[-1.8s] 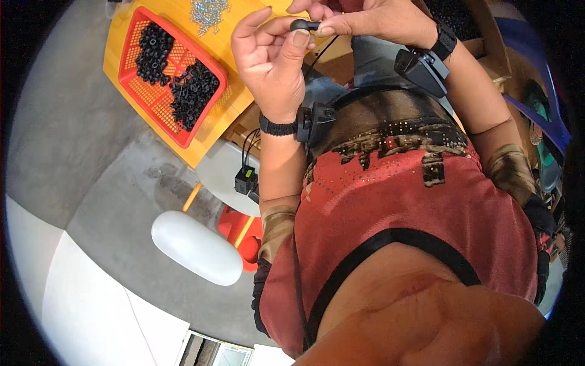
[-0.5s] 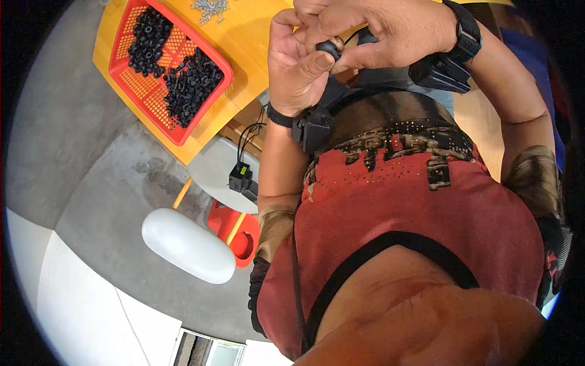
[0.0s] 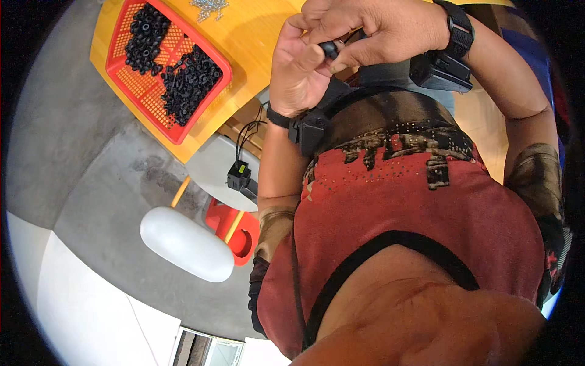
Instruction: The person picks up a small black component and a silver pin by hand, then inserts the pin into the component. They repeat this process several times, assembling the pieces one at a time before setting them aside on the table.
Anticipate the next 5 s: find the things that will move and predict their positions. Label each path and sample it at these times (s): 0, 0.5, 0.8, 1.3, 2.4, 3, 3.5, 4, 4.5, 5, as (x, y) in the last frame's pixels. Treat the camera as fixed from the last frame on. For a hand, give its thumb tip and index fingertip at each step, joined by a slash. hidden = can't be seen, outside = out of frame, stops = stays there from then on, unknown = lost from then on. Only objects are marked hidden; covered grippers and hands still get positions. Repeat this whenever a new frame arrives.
small black plastic component: (329, 49) (330, 45) (328, 42) (327, 42) (299, 9) (304, 7) (312, 5) (315, 6) (322, 9) (328, 11)
left hand: (301, 46)/(304, 15) (321, 46)/(307, 15) (307, 41)/(306, 19) (313, 46)/(303, 15) (280, 18)/(283, 1) (281, 16)/(287, 1) (290, 9)/outside (291, 11)/(298, 1) (296, 10)/(308, 2) (310, 12)/(309, 2)
right hand: (336, 67)/(328, 56) (334, 69)/(332, 55) (333, 57)/(323, 43) (331, 61)/(314, 56) (314, 9)/(304, 2) outside (332, 1)/outside (336, 9)/(325, 0) (341, 13)/(334, 5) (352, 16)/(341, 7)

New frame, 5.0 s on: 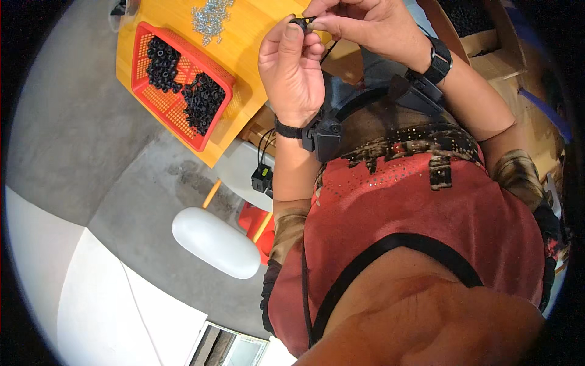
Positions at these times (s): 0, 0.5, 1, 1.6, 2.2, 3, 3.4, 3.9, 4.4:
small black plastic component: (300, 25) (300, 27) (300, 30) (308, 46) (304, 54) (306, 52) (296, 53) (275, 43) (285, 41)
left hand: (285, 29)/(285, 18) (293, 33)/(283, 17) (290, 38)/(281, 19) (301, 52)/(281, 22) (305, 57)/(282, 26) (291, 54)/(281, 25) (279, 50)/(276, 25) (270, 49)/(270, 36) (276, 45)/(282, 42)
right hand: (319, 25)/(308, 19) (319, 27)/(310, 21) (313, 40)/(296, 26) (323, 63)/(293, 57) (313, 69)/(288, 61) (312, 63)/(289, 56) (307, 69)/(283, 65) (290, 54)/(267, 41) (292, 53)/(291, 40)

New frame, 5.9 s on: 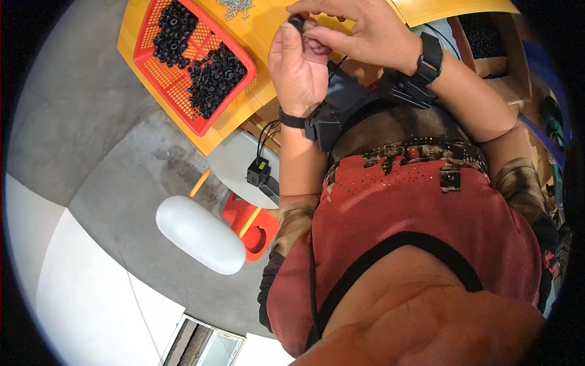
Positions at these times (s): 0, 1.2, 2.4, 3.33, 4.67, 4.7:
left hand: (280, 29)/(301, 15) (269, 32)/(301, 4) (315, 5)/outside (326, 10)/outside (315, 22)/(318, 4) (314, 22)/(318, 5)
right hand: (312, 31)/(293, 7) (281, 44)/(274, 23) outside outside outside outside

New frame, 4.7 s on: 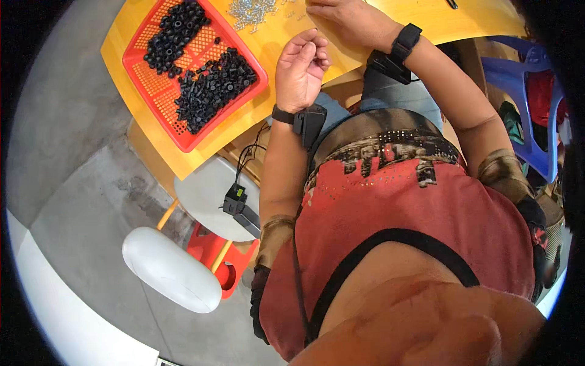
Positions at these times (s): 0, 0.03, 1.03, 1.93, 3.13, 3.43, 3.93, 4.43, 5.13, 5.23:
small black plastic component: hidden hidden hidden hidden hidden (237, 78) (309, 49) (304, 49) (305, 53) (309, 51)
small silver pin: hidden hidden hidden (296, 35) (320, 49) (326, 37) (341, 44) (336, 45) (336, 48) (342, 49)
left hand: (307, 46)/(311, 32) (306, 46)/(311, 32) (273, 41)/(280, 23) (288, 79)/(295, 63) (172, 60)/(179, 56) (217, 87)/(225, 65) (308, 57)/(300, 40) (299, 57)/(295, 40) (285, 66)/(292, 49) (294, 60)/(299, 43)
right hand: (321, 22)/(309, 9) (321, 22)/(310, 10) (320, 47)/(319, 42) (301, 34)/(301, 31) (329, 47)/(324, 44) (334, 41)/(332, 39) (342, 48)/(340, 41) (340, 49)/(337, 43) (345, 51)/(337, 46) (352, 52)/(345, 46)

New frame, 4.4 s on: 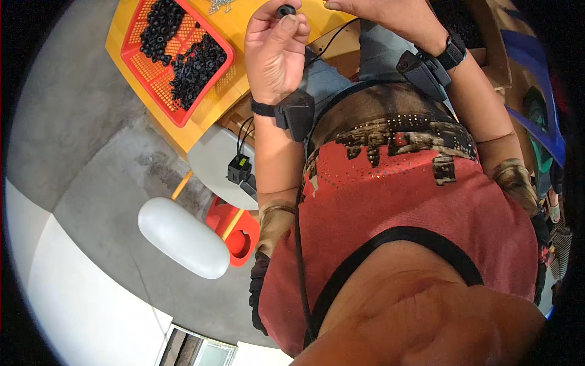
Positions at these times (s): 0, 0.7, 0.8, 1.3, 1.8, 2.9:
small black plastic component: (286, 12) (288, 16) (295, 13) (310, 12) (312, 12) (289, 12)
left hand: (280, 21)/(274, 3) (266, 33)/(271, 13) (277, 25)/(281, 6) (289, 23)/(289, 10) (299, 22)/(296, 4) (277, 17)/(283, 6)
right hand: (330, 6)/(325, 1) (333, 8)/(323, 3) (338, 7)/(328, 1) (320, 7)/(312, 1) (319, 8)/outside outside

